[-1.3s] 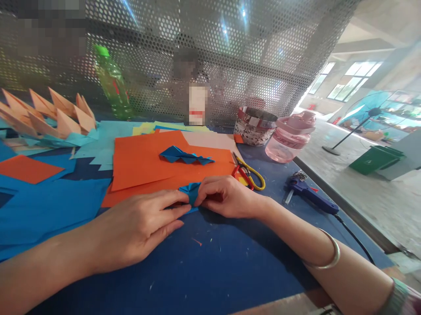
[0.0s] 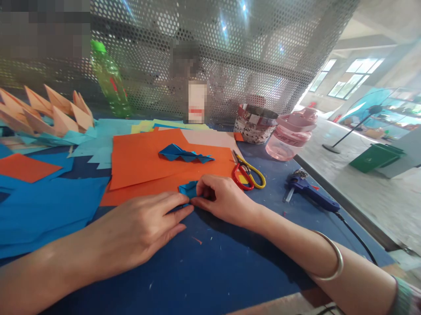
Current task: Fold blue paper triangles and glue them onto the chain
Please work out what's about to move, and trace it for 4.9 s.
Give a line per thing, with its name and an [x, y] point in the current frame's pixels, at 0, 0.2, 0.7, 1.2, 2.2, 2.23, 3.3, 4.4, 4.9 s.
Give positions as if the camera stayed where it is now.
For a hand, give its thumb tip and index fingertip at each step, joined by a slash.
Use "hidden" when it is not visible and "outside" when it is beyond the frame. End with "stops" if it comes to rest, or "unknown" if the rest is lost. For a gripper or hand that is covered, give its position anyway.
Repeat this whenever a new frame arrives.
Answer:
folded blue paper triangle: [189, 192] [189, 193] [191, 194] [194, 195] [176, 200] [176, 200] [181, 192] [184, 194] [187, 190]
left hand: [181, 224]/[197, 211] [182, 228]/[195, 212] [182, 232]/[193, 216] [182, 215]/[191, 211] [179, 191]/[175, 181] [179, 191]/[175, 182] [179, 188]/[175, 187] [172, 200]/[182, 205] [181, 187]/[178, 194]
right hand: [195, 201]/[200, 197] [195, 201]/[201, 196] [198, 200]/[202, 191] [203, 184]/[196, 179] [176, 219]/[189, 170] [175, 220]/[190, 170] [191, 193]/[186, 196] [199, 201]/[186, 203] [196, 191]/[201, 199]

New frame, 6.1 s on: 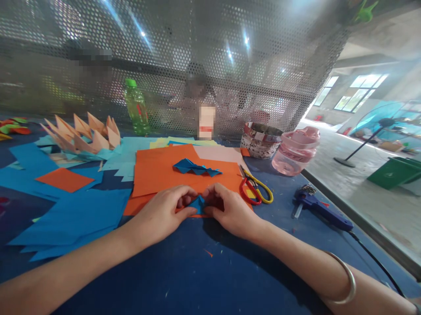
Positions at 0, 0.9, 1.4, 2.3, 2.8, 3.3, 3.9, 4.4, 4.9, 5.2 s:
left hand: [196, 207]/[196, 200] [195, 204]/[198, 206] [191, 202]/[195, 213] [198, 205]/[196, 211] [201, 216]/[186, 228] [198, 220]/[187, 231] [188, 210]/[193, 215] [188, 205]/[193, 199] [192, 204]/[190, 197] [193, 207]/[195, 203]
right hand: [209, 210]/[204, 199] [200, 211]/[200, 206] [203, 206]/[193, 199] [204, 205]/[203, 209] [205, 202]/[204, 209] [198, 216]/[197, 211] [206, 207]/[201, 202] [208, 207]/[205, 199] [197, 213]/[198, 195] [202, 209]/[200, 199]

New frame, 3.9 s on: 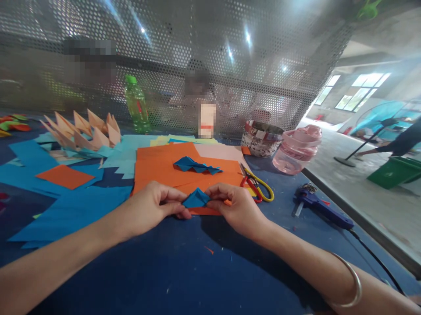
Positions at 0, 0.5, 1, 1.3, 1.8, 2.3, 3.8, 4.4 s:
folded blue paper triangle: [196, 199] [196, 198] [192, 202] [192, 207] [194, 210] [194, 209] [196, 207] [198, 207]
left hand: [189, 208]/[194, 213] [189, 202]/[194, 197] [193, 201]/[191, 195] [193, 204]/[195, 201] [193, 203]/[195, 196] [190, 205]/[197, 196] [186, 205]/[194, 212] [188, 209]/[191, 220]
right hand: [207, 205]/[201, 199] [209, 204]/[206, 196] [198, 211]/[199, 192] [203, 206]/[201, 197] [204, 206]/[202, 202] [205, 212]/[203, 207] [212, 206]/[201, 210] [211, 208]/[201, 214]

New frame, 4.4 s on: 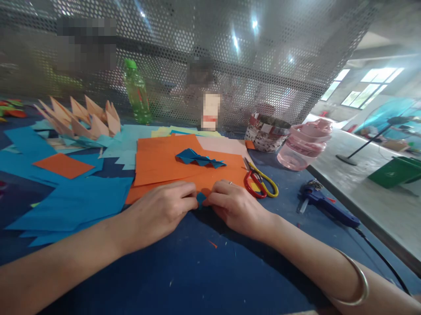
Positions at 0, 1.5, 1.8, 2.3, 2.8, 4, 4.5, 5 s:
chain of blue paper triangles: [200, 159] [200, 159] [200, 159] [200, 159] [200, 159] [200, 159] [202, 158] [213, 162]
blue hot glue gun: [328, 205] [328, 205] [328, 205] [328, 205] [328, 205] [321, 194] [324, 198] [306, 158]
left hand: [191, 202]/[193, 213] [179, 208]/[192, 209] [176, 212]/[190, 210] [182, 223]/[205, 209] [181, 221]/[200, 209] [174, 208]/[202, 199] [204, 162]/[208, 151] [217, 159]/[214, 166]
right hand: [214, 201]/[204, 207] [214, 208]/[213, 213] [214, 207]/[217, 214] [214, 208]/[215, 215] [214, 208]/[216, 214] [312, 196]/[306, 185] [321, 202]/[322, 193] [283, 170]/[274, 171]

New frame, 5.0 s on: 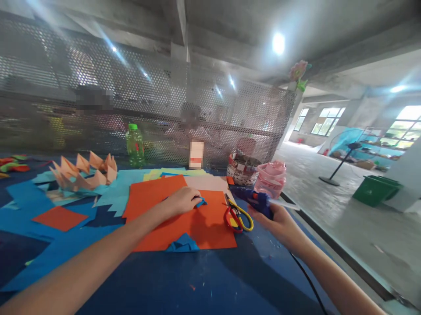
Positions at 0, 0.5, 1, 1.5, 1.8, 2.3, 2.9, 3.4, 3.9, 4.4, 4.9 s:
chain of blue paper triangles: [199, 202] [192, 206] [194, 208] [193, 209] [194, 208] [195, 206] [196, 205] [196, 204] [195, 203] stops
blue hot glue gun: [258, 201] [224, 206] [222, 210] [221, 211] [219, 216] [220, 217] [221, 216] [221, 215] stops
left hand: [202, 200]/[200, 206] [191, 205]/[190, 212] [194, 205]/[190, 214] [195, 205]/[189, 214] [196, 202]/[190, 211] [196, 200]/[195, 203] [195, 201]/[195, 205] [195, 201]/[195, 204] [194, 199]/[194, 202] stops
right hand: [248, 209]/[246, 208] [219, 216]/[219, 216] [219, 220]/[220, 222] [220, 222]/[219, 224] [220, 226]/[223, 227] [222, 226]/[227, 228] [222, 224]/[227, 227] [223, 224]/[225, 226] stops

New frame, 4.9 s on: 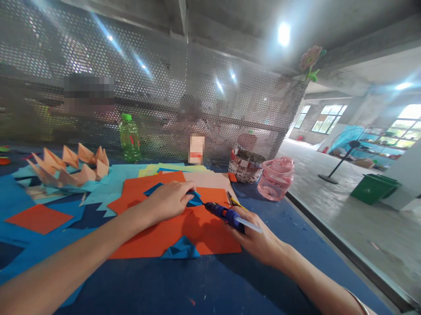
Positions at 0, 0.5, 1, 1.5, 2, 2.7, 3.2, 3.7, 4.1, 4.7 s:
folded blue paper triangle: [181, 249] [181, 249] [181, 249] [181, 249] [177, 252] [207, 205] stops
blue hot glue gun: [228, 216] [245, 212] [307, 227] [296, 236] [311, 244] stops
left hand: [191, 195]/[192, 198] [190, 195]/[192, 199] [189, 196]/[191, 201] [189, 196]/[192, 200] [189, 198]/[191, 202] [189, 201]/[187, 207] [192, 202]/[185, 208] [194, 201]/[187, 208] [195, 200]/[188, 208] [196, 210]/[196, 212]
right hand: [227, 223]/[231, 227] [245, 220]/[245, 213] [301, 233]/[305, 227] [280, 235]/[277, 220] [182, 244]/[195, 243] [213, 208]/[211, 210] stops

